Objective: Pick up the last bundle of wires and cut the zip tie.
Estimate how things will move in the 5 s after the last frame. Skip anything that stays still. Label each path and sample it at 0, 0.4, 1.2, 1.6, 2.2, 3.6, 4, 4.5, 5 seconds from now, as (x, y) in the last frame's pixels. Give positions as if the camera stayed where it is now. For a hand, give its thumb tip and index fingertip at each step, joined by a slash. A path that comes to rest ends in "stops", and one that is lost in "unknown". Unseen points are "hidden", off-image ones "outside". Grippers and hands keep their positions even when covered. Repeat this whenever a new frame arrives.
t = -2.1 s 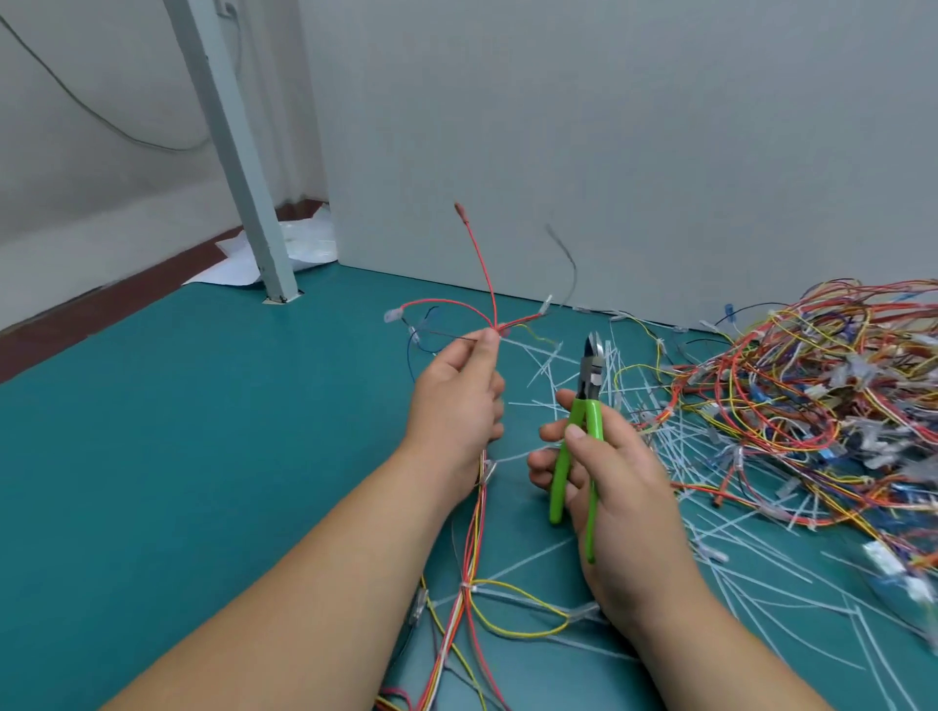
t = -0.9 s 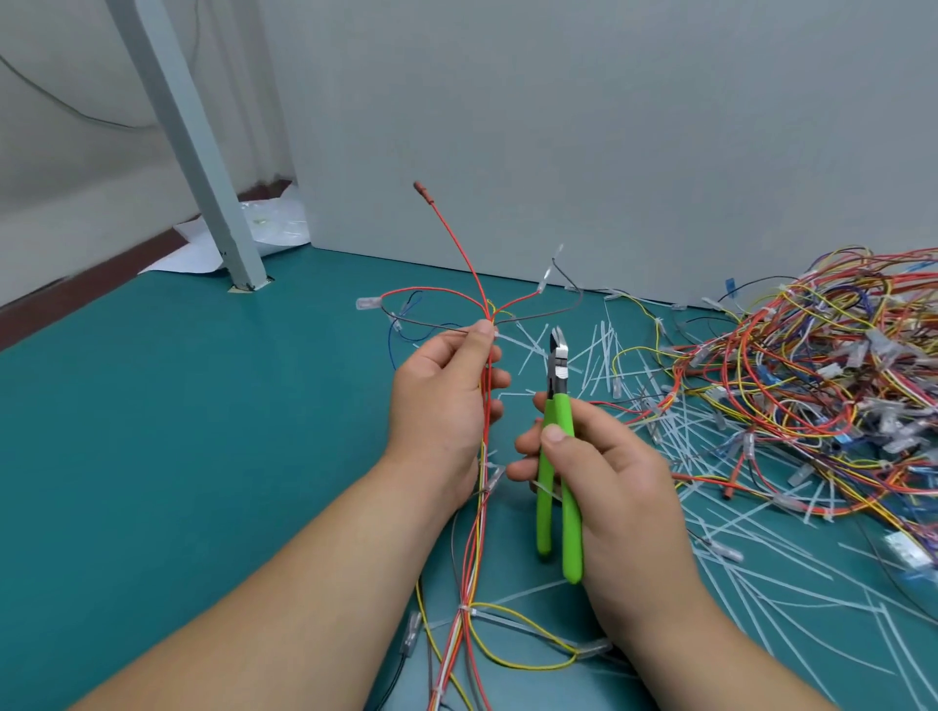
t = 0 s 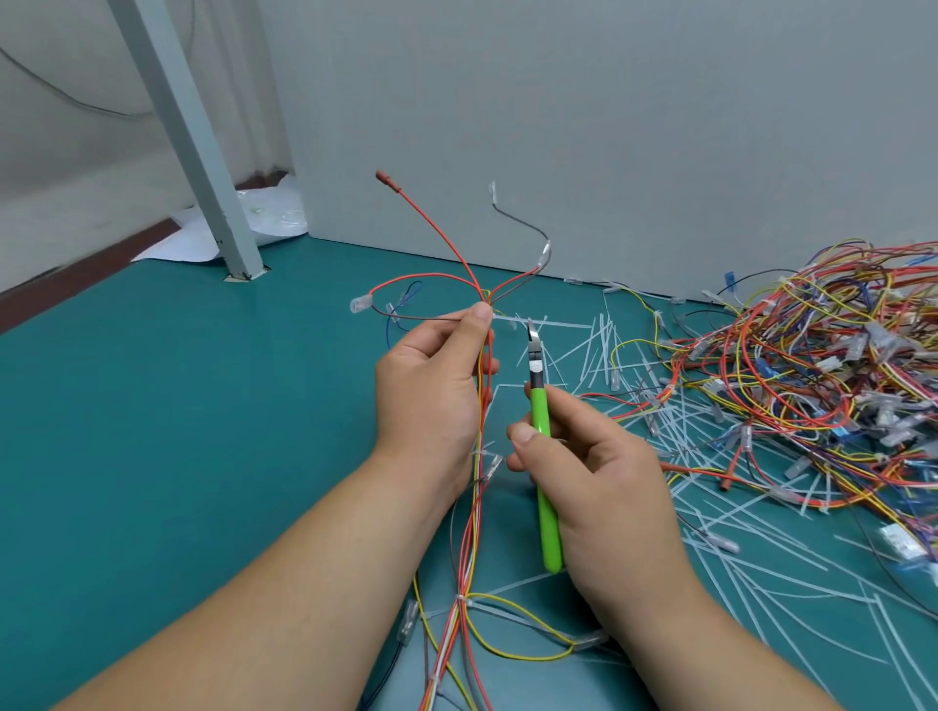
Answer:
multicolored wire bundle with zip ties: (479, 469) (483, 474) (494, 476) stops
green-handled wire cutters: (541, 413) (540, 416) (544, 414) (543, 417) (547, 414) (557, 398) (544, 407) stops
left hand: (485, 304)/(495, 324) (504, 307)/(515, 331) (516, 326)/(527, 339) (516, 322)/(522, 339) (515, 332)/(528, 339) (495, 324)/(502, 328) (497, 324)/(503, 328) (496, 320)/(502, 326) (510, 322)/(515, 326)
right hand: (518, 435)/(503, 411) (514, 430)/(503, 404) (524, 425)/(500, 402) (520, 426)/(507, 411) (520, 421)/(505, 425) (547, 420)/(544, 363) (530, 424)/(520, 383) (520, 426)/(516, 379) (526, 422)/(516, 377)

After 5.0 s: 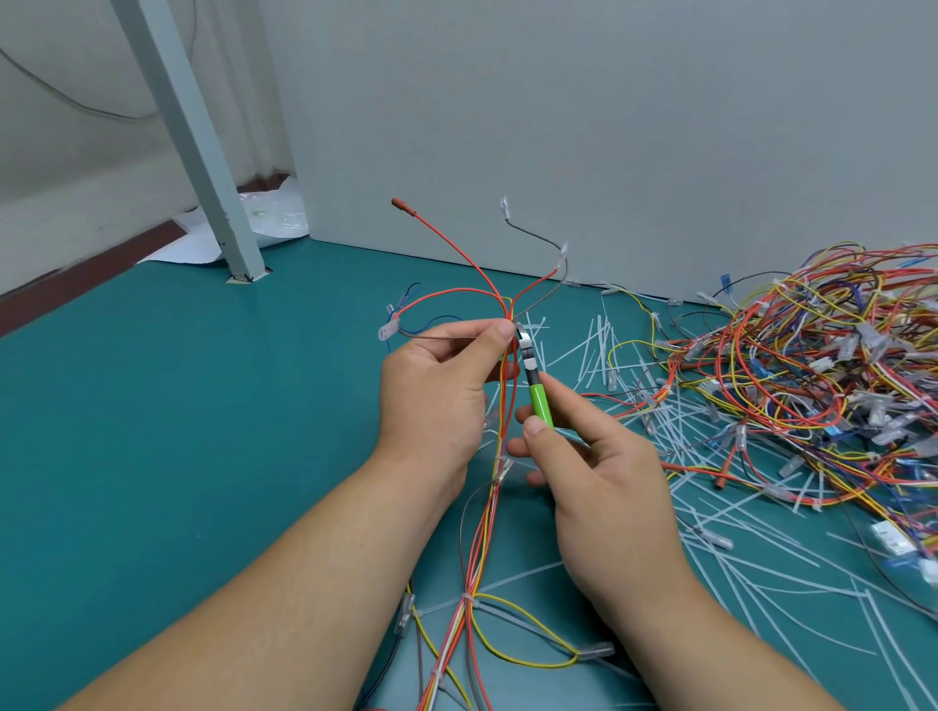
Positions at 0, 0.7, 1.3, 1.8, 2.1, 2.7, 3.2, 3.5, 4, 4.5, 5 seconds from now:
multicolored wire bundle with zip ties: (497, 472) (496, 470) (495, 470) (500, 472) (499, 472) (499, 474) (503, 473) (495, 467) (493, 470) (470, 470) (456, 460)
green-handled wire cutters: (541, 406) (546, 407) (543, 407) (544, 407) (544, 408) (545, 408) (560, 404) (564, 401) (562, 402) (564, 399) (572, 394)
left hand: (508, 323)/(514, 327) (509, 324)/(514, 320) (512, 326)/(518, 325) (513, 329)/(521, 332) (513, 330)/(521, 328) (513, 330)/(520, 327) (510, 327)/(517, 329) (503, 325)/(500, 322) (527, 363)/(533, 338) (516, 392)/(523, 396) (515, 362)/(510, 367)
right hand: (525, 421)/(514, 377) (531, 418)/(529, 375) (531, 423)/(525, 376) (529, 422)/(513, 377) (525, 419)/(516, 380) (528, 417)/(510, 376) (538, 409)/(530, 379) (529, 454)/(523, 400) (533, 455)/(523, 384) (529, 455)/(530, 373) (540, 443)/(548, 360)

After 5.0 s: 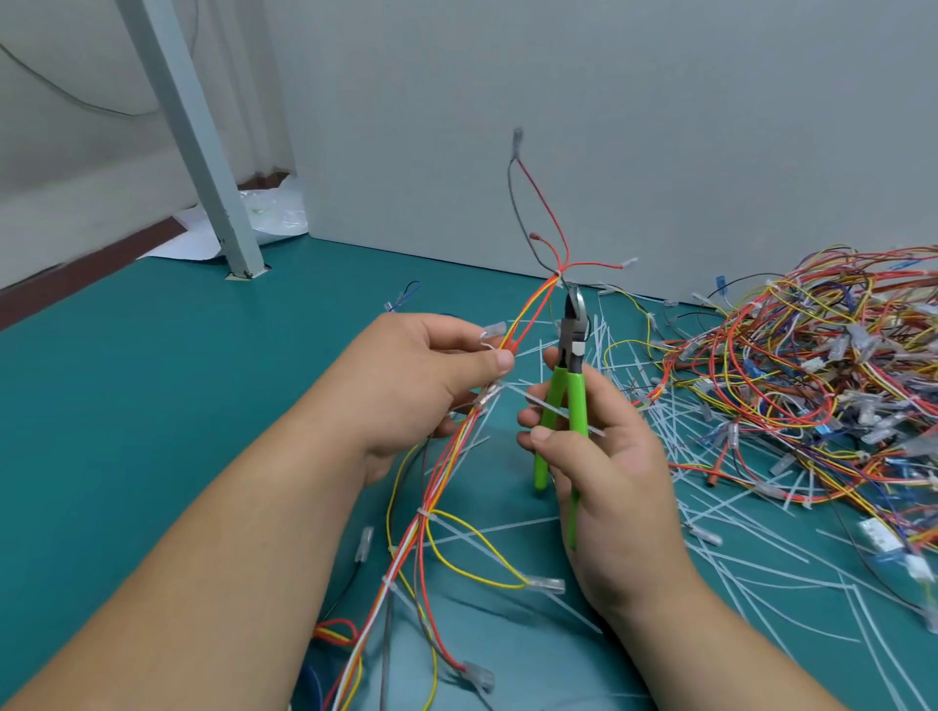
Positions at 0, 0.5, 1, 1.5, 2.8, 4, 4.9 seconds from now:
multicolored wire bundle with zip ties: (453, 454) (480, 443) (477, 455) (470, 453) (472, 453) (478, 458) (482, 461)
green-handled wire cutters: (567, 390) (601, 391) (540, 402) (545, 404) (517, 412) (524, 409) (530, 408)
left hand: (512, 359)/(506, 364) (493, 291)/(489, 290) (498, 349)/(490, 318) (507, 355)/(495, 308) (496, 342)/(499, 322) (501, 345)/(508, 327) (511, 347)/(514, 332)
right hand: (535, 437)/(544, 357) (575, 407)/(560, 368) (508, 435)/(526, 375) (544, 430)/(516, 394) (498, 431)/(481, 400) (518, 423)/(486, 394) (509, 422)/(494, 387)

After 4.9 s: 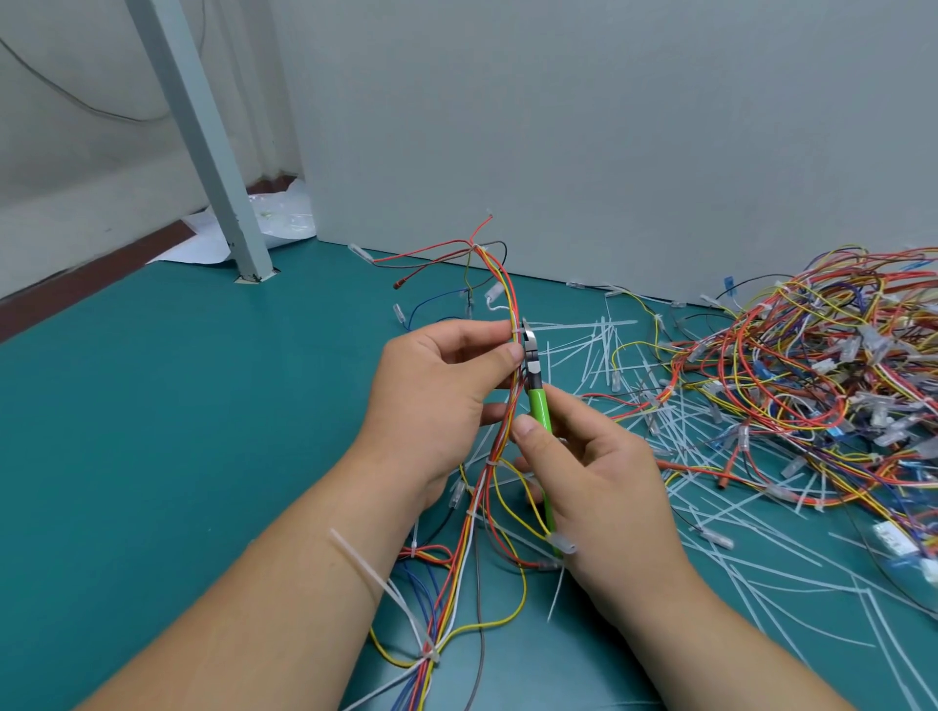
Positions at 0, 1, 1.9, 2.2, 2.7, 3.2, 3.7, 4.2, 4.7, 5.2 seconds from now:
green-handled wire cutters: (539, 410) (543, 412) (552, 411) (563, 408) (580, 400) (560, 399) (539, 411) stops
left hand: (520, 350)/(522, 335) (523, 353)/(525, 336) (530, 357)/(533, 337) (527, 355)/(529, 338) (519, 354)/(520, 335) (510, 341)/(510, 318) (512, 344)/(513, 321) stops
right hand: (519, 424)/(504, 390) (520, 421)/(503, 407) (526, 414)/(521, 448) (536, 411)/(536, 445) (553, 416)/(530, 398) (552, 410)/(500, 398) (530, 416)/(493, 430) (527, 418)/(504, 441) (522, 420)/(493, 428) (524, 419)/(493, 427)

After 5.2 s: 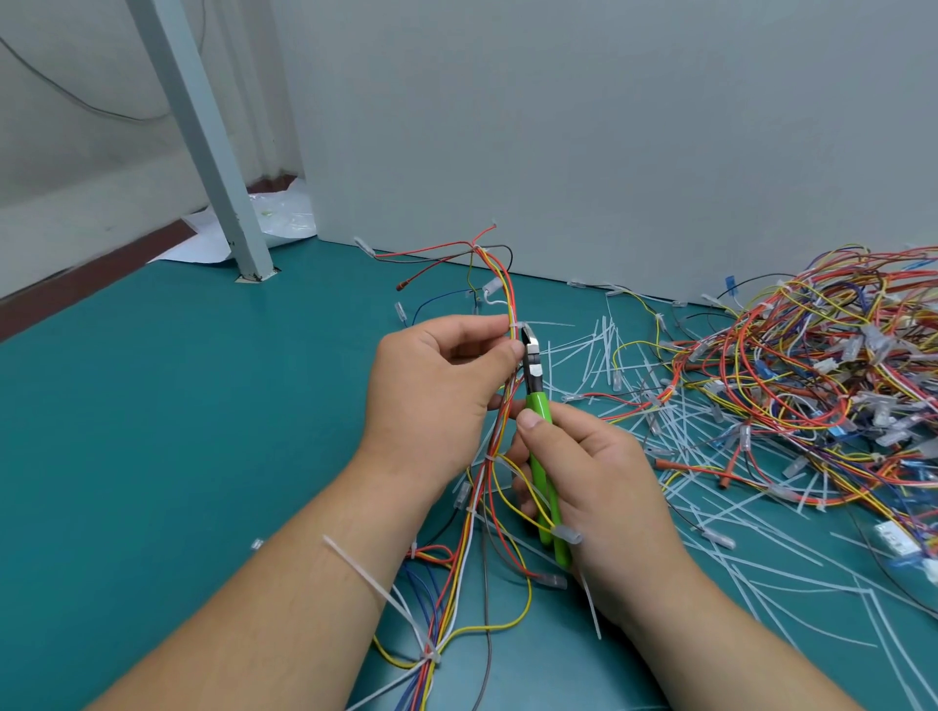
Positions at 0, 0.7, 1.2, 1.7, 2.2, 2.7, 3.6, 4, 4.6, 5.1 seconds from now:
multicolored wire bundle with zip ties: (488, 457) (490, 458) (493, 460) (493, 458) (486, 460) (474, 473) (490, 455) (498, 461) (495, 484) (504, 471)
green-handled wire cutters: (539, 410) (540, 411) (543, 410) (557, 404) (561, 400) (582, 385) (672, 380) (653, 376) (668, 372) (648, 369)
left hand: (516, 345)/(518, 323) (519, 345)/(520, 322) (521, 345)/(522, 326) (520, 345)/(518, 324) (507, 349)/(506, 330) (539, 403)/(515, 440) (507, 353)/(506, 368) (495, 351)/(511, 346) (512, 403)/(522, 387) (509, 369)/(506, 380)
right hand: (525, 419)/(494, 426) (523, 412)/(503, 442) (529, 415)/(496, 423) (541, 408)/(514, 437) (544, 417)/(508, 407) (571, 388)/(528, 369) (656, 382)/(618, 346) (651, 385)/(602, 355) (666, 374)/(625, 348) (650, 376)/(619, 337)

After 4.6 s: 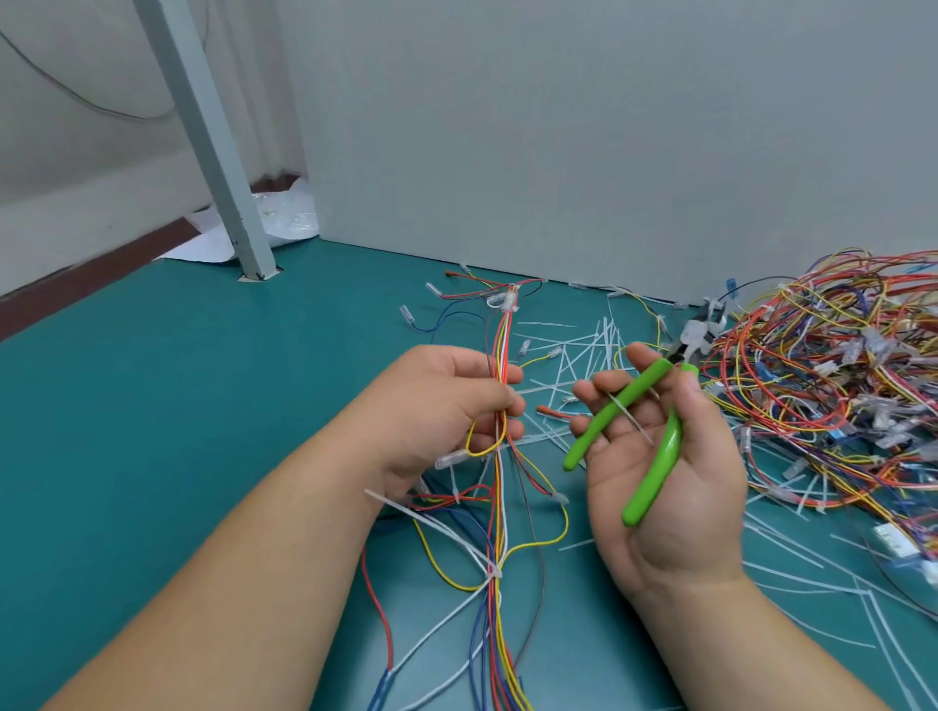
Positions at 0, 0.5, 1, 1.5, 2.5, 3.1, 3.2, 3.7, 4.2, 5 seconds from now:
multicolored wire bundle with zip ties: (497, 484) (506, 471) (503, 450) (517, 443) stops
green-handled wire cutters: (670, 374) (650, 371) (650, 398) (579, 406) (537, 409) stops
left hand: (514, 403)/(524, 387) (511, 370)/(508, 380) (493, 343)/(494, 353) (495, 342)/(509, 342) (492, 332)/(492, 326) (504, 339)/(509, 335) (505, 341)/(511, 337) (503, 340)/(507, 333) (500, 339)/(499, 334) (496, 336)/(497, 330)
right hand: (668, 376)/(627, 349) (652, 378)/(622, 338) (625, 418)/(637, 365) (538, 459)/(542, 370) (520, 432)/(510, 395) (521, 428)/(501, 384) (521, 431)/(501, 388) (522, 430)/(499, 391) (520, 426)/(500, 391) (519, 430)/(507, 397)

